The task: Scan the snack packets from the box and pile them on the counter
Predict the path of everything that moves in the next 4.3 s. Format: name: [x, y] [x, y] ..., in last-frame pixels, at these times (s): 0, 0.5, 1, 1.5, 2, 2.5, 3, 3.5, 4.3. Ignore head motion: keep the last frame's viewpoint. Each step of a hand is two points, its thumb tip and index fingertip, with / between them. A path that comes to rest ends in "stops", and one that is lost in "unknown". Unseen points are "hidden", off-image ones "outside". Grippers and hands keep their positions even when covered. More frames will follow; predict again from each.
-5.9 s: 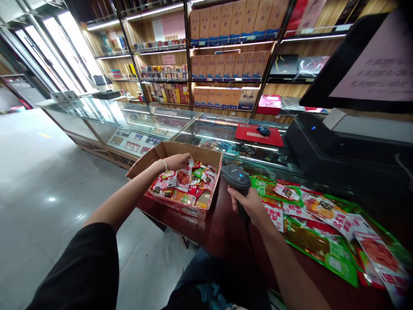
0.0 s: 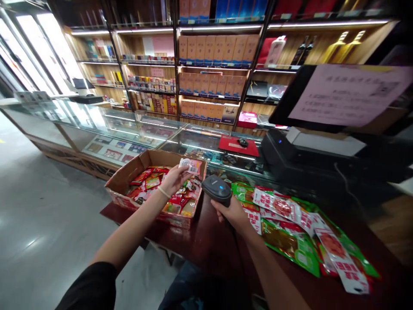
black barcode scanner: [217, 193] [270, 211] [355, 262] [345, 255] [299, 223] [223, 190] [219, 188] [224, 189] [242, 197]
small pink and white snack packet: [190, 166] [233, 178] [297, 226] [300, 233] [293, 236] [286, 239] stops
small pink packet with black label: hidden hidden hidden hidden hidden [194, 184] [194, 186] [193, 167] [196, 174]
left hand: [190, 168]/[190, 164] [230, 179]/[227, 176] [295, 225]/[290, 221] [286, 222]/[283, 216] [253, 195]/[251, 188] [186, 169]/[185, 164] [193, 188]/[188, 184] [189, 167]/[185, 169] [197, 169]/[203, 171]
right hand: [211, 201]/[215, 197] [262, 215]/[265, 218] [341, 258]/[339, 270] [331, 250]/[328, 259] [287, 224]/[291, 241] [215, 195]/[218, 201] [210, 192]/[213, 196] [216, 192]/[218, 197] [234, 201]/[235, 210]

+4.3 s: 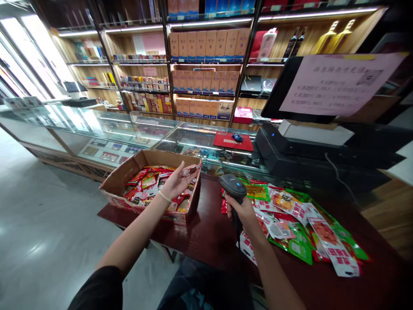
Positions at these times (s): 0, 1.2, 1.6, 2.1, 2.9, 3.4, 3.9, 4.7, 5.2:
black barcode scanner: [234, 191] [304, 235] [340, 259] [327, 246] [208, 187] [211, 183] [218, 182] [228, 191] [231, 193]
small pink packet with black label: [189, 171] [253, 194] [283, 230] [277, 222] stops
small yellow and white snack packet: hidden hidden hidden hidden hidden [185, 174] [186, 164] [204, 163] [205, 163]
left hand: [189, 166]/[196, 167] [260, 197]/[260, 192] [286, 229]/[291, 224] [282, 212]/[286, 207] [170, 181]/[172, 178] [182, 176]/[188, 173] [184, 166]/[185, 165] [204, 166]/[204, 164] [206, 166]/[205, 164]
right hand: [225, 195]/[227, 204] [293, 235]/[295, 241] [326, 255]/[325, 262] [313, 244]/[314, 255] [200, 192]/[207, 200] [203, 188]/[208, 191] [211, 186]/[216, 193] [220, 197]/[225, 195] [223, 198]/[229, 197]

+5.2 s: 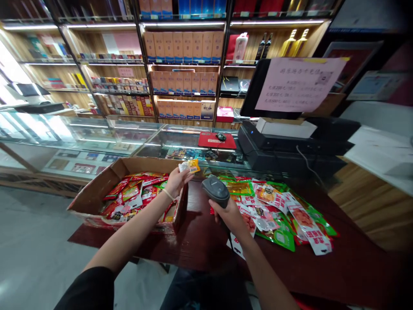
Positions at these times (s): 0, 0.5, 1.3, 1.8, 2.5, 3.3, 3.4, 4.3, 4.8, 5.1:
black barcode scanner: [216, 194] [277, 209] [281, 211] [212, 185] [172, 175] [183, 178] [186, 179] [273, 203] [349, 238] [340, 232]
small yellow and white snack packet: [190, 166] [226, 180] [239, 202] stops
red-edged orange snack packet: hidden hidden hidden hidden [158, 176] [160, 168] [163, 169] [228, 185] [273, 194] [275, 191]
left hand: [191, 169]/[189, 166] [230, 182]/[226, 180] [232, 180]/[233, 179] [160, 170]/[161, 168] [151, 180]/[157, 173] [153, 174]/[150, 175] [156, 174]/[153, 176] [225, 188]/[220, 188] [273, 194]/[273, 193] [271, 198]/[273, 193]
right hand: [209, 200]/[215, 199] [269, 210]/[269, 217] [272, 213]/[273, 222] [204, 191]/[208, 198] [165, 182]/[172, 184] [176, 185]/[182, 182] [180, 186]/[186, 182] [263, 206]/[266, 213] [337, 235]/[332, 244] [328, 230]/[325, 239]

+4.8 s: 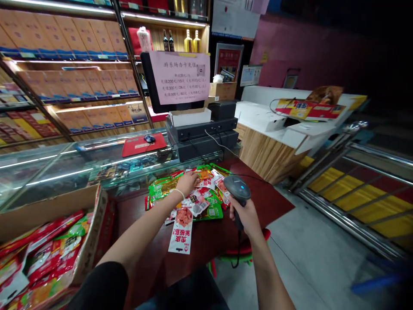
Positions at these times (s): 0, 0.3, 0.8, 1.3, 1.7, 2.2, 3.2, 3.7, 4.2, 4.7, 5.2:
black barcode scanner: [237, 193] [233, 191] [199, 186] [114, 201] [56, 219] [50, 222] [67, 221] [116, 206] [214, 189] [218, 188] [176, 187]
long red snack packet: hidden hidden hidden hidden [18, 241] [49, 232] [17, 214] [69, 193] [184, 179] [198, 196] [198, 196]
left hand: [198, 180]/[199, 178] [198, 183]/[200, 178] [175, 183]/[177, 178] [56, 229]/[66, 221] outside/[3, 245] [43, 237]/[51, 229] outside [51, 200]/[53, 198] [180, 184]/[182, 183] [190, 196]/[195, 191] [139, 191]/[143, 184]
right hand: [229, 196]/[231, 202] [225, 194]/[228, 201] [190, 191]/[197, 198] [97, 215]/[115, 215] [33, 237]/[61, 233] [33, 240]/[59, 234] [45, 239]/[75, 218] [103, 222]/[119, 211] [206, 194]/[211, 199] [211, 191]/[215, 197] [167, 196]/[175, 203]

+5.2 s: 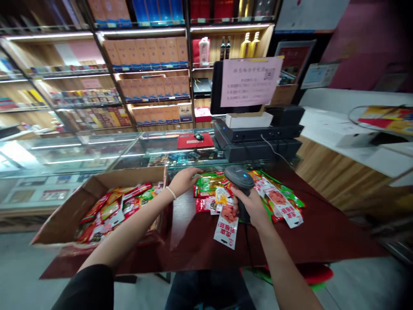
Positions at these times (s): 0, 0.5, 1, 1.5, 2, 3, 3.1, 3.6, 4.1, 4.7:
black barcode scanner: [239, 183] [158, 183] [143, 188] [145, 187] [147, 186] [223, 192] [238, 192] [260, 197] [241, 188] [156, 188]
red-edged orange and green snack packet: hidden hidden [114, 192] [127, 190] [119, 182] [189, 175] [202, 177] [224, 195] [220, 196] [220, 196]
left hand: [200, 179]/[204, 173] [125, 188]/[125, 183] [116, 194]/[117, 188] [124, 189]/[123, 189] [117, 184]/[117, 188] [187, 179]/[187, 176] [197, 179]/[198, 177] [219, 204]/[223, 202] [200, 187]/[201, 183] [111, 197]/[110, 199]
right hand: [231, 188]/[235, 197] [149, 193]/[158, 195] [135, 197]/[145, 197] [138, 195]/[147, 198] [140, 194]/[149, 193] [217, 198]/[221, 199] [231, 197]/[235, 200] [252, 199]/[254, 203] [232, 193]/[236, 202] [147, 197]/[158, 202]

